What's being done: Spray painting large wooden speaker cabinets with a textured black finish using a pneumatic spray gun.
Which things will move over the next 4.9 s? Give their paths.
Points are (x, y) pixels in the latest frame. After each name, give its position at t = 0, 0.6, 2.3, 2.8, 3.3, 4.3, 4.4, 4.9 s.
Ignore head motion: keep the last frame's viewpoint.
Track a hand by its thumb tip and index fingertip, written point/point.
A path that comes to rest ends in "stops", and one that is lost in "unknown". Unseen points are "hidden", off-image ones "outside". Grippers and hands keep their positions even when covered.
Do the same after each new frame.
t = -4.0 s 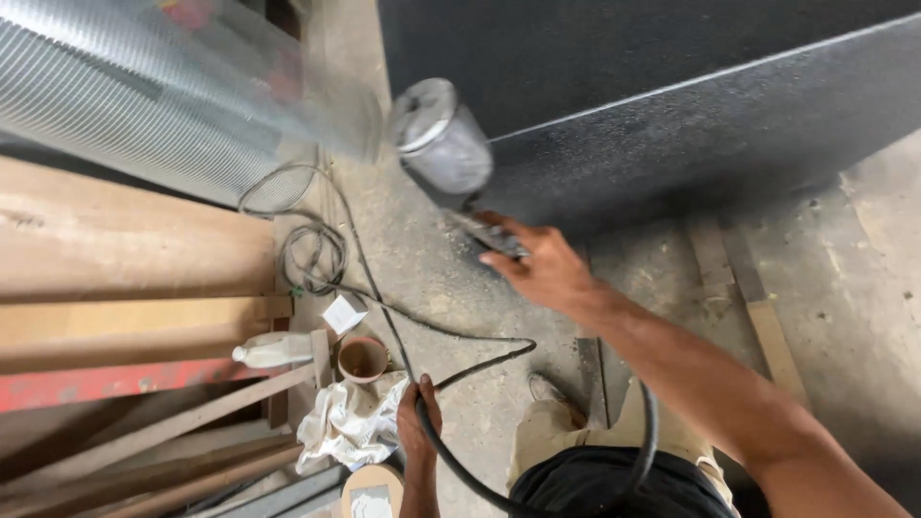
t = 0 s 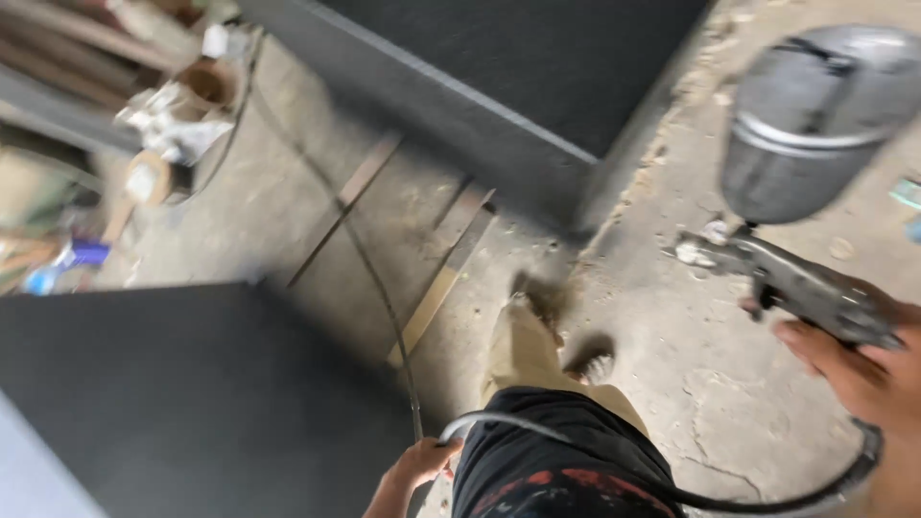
metal spray gun with paint cup: (784, 216) outside (778, 77) (712, 161) (652, 233) (621, 280) (631, 280) (682, 281)
black air hose: (468, 419) (523, 366) hidden hidden (481, 453) (558, 489) (562, 487) (557, 448)
left hand: (462, 437)/(450, 470) (512, 350)/(489, 371) unknown
right hand: (782, 321)/(801, 304) outside (766, 104)/(770, 93) (716, 200)/(722, 182) (663, 269)/(664, 254) (669, 323)/(646, 296) (688, 324)/(659, 297) (775, 355)/(731, 313)

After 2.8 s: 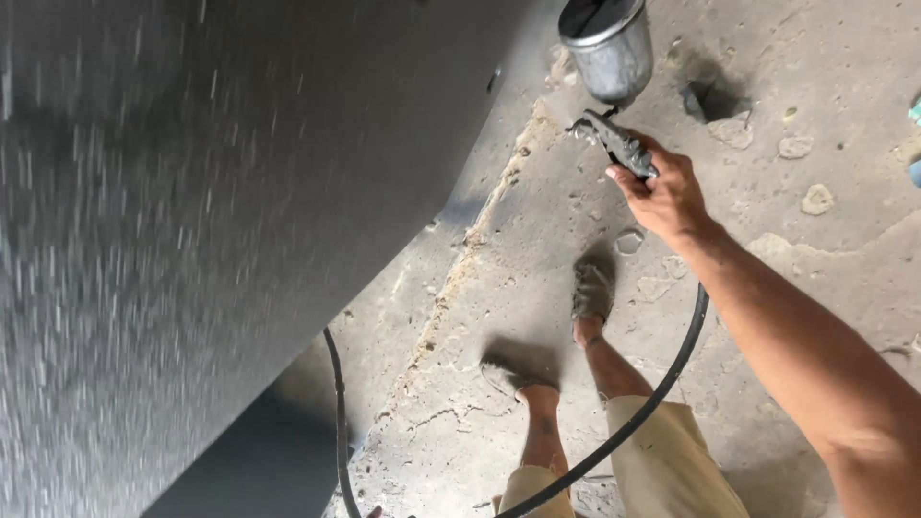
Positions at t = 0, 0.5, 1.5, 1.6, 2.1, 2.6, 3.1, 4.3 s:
metal spray gun with paint cup: (609, 98) (517, 233) (481, 302) (487, 315) outside hidden hidden hidden
black air hose: hidden outside outside outside outside outside (414, 500) outside
right hand: (614, 168)/(625, 136) (534, 288)/(536, 263) (549, 354)/(510, 332) (567, 370)/(521, 349) outside unknown

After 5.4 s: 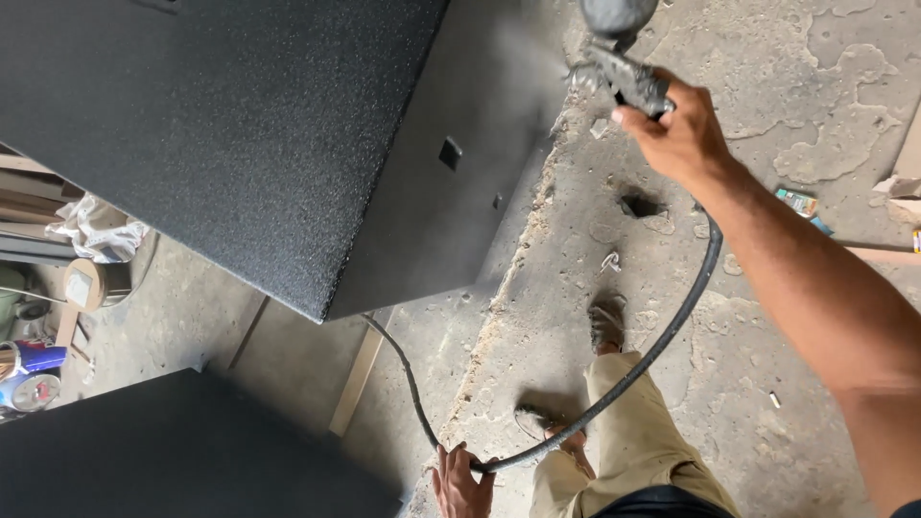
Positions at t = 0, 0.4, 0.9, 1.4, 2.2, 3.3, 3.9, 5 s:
metal spray gun with paint cup: (619, 60) (612, 53) (543, 203) (471, 351) (591, 121) (529, 256) (492, 303) (591, 133)
black air hose: (489, 466) (489, 459) outside outside (489, 476) outside outside (492, 466)
left hand: (495, 460)/(477, 468) (494, 460)/(475, 463) (456, 515)/outside outside (494, 469)/(473, 476) outside outside (496, 465)/(480, 467)
right hand: (622, 112)/(627, 82) (618, 82)/(629, 58) (568, 268)/(568, 236) (522, 400)/(503, 370) (608, 184)/(608, 155) (558, 309)/(551, 287) (531, 342)/(518, 322) (595, 159)/(598, 137)

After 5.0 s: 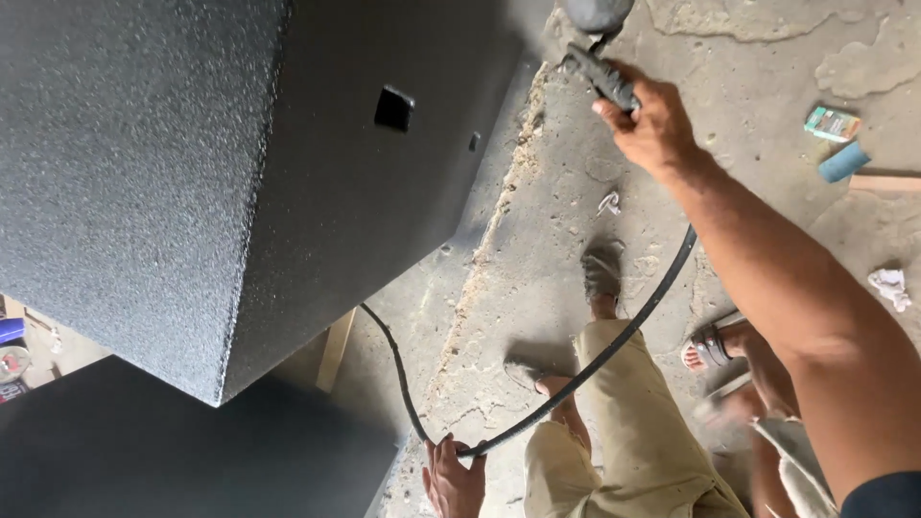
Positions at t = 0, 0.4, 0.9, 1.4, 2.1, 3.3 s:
metal spray gun with paint cup: (597, 58) (524, 194) (468, 298) (534, 156) (594, 57) (496, 205)
black air hose: (481, 449) (464, 491) outside (492, 474) (504, 435) (481, 500)
left hand: (485, 448)/(468, 450) (466, 487)/(451, 490) (463, 512)/(447, 516) (496, 471)/(477, 472) (512, 435)/(485, 426) (486, 494)/(472, 500)
right hand: (601, 97)/(606, 63) (554, 247)/(545, 222) (513, 337)/(496, 314) (562, 209)/(557, 186) (595, 85)/(599, 63) (525, 249)/(517, 229)

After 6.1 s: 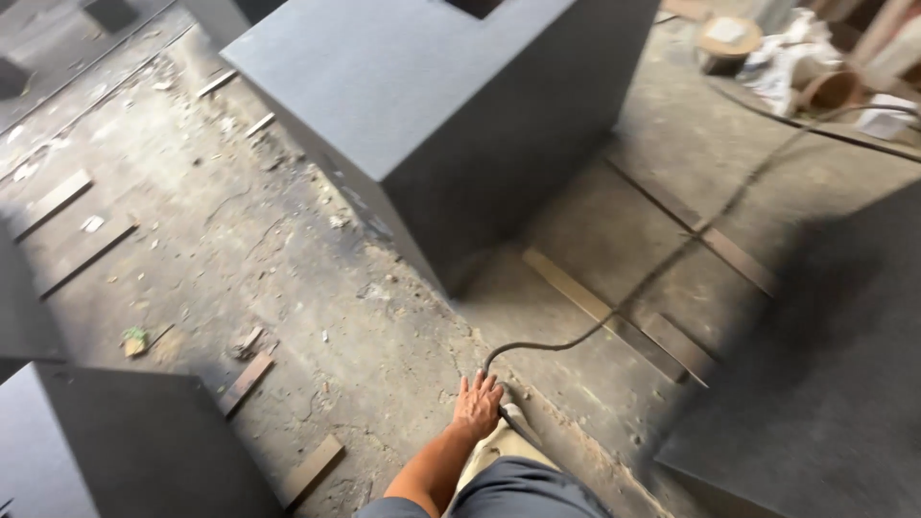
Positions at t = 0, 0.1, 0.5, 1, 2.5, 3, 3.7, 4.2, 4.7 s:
metal spray gun with paint cup: hidden hidden (497, 148) (498, 61) outside (636, 39) (475, 156) (658, 6) outside
black air hose: (492, 357) (476, 345) (481, 390) (504, 353) (611, 266) (542, 381) (536, 443) (585, 340) (643, 262)
left hand: (496, 408)/(499, 394) (482, 390)/(485, 382) (462, 376)/(467, 377) (493, 341)/(489, 342) (602, 272)/(591, 275) (527, 366)/(521, 387) (512, 420)/(518, 446) (576, 324)/(566, 345) (653, 264)/(634, 269)

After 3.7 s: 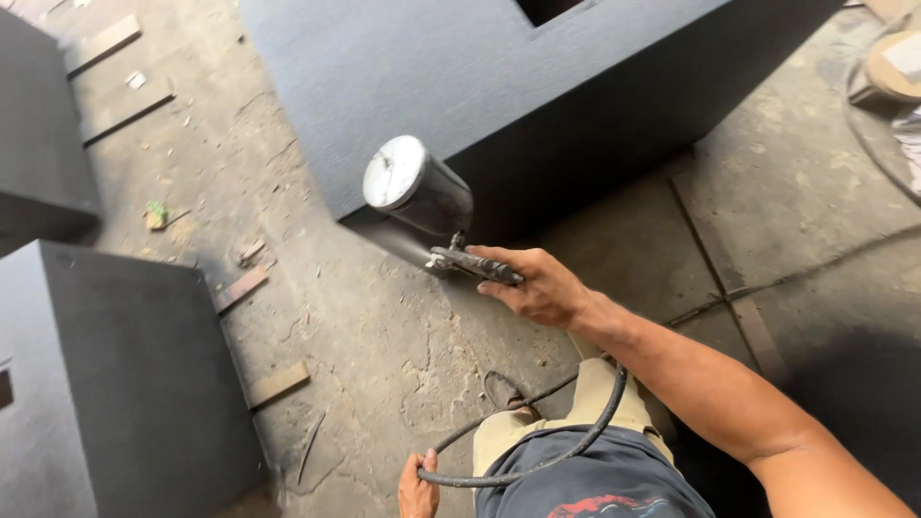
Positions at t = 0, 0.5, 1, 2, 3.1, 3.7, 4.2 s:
metal spray gun with paint cup: (440, 224) (774, 65) outside (734, 131) (546, 226) (846, 102) outside
black air hose: (443, 481) (528, 406) (615, 363) (488, 450) (465, 504) (557, 423) (609, 397)
left hand: (430, 450)/(426, 476) (528, 385)/(507, 404) (625, 368)/(601, 368) (481, 432)/(466, 455) (458, 479)/(449, 500) (566, 411)/(537, 420) (618, 403)/(594, 398)
right hand: (483, 291)/(467, 249) (764, 141)/(776, 121) outside (713, 197)/(731, 171) (565, 288)/(561, 253) (817, 167)/(857, 155) (910, 93)/outside

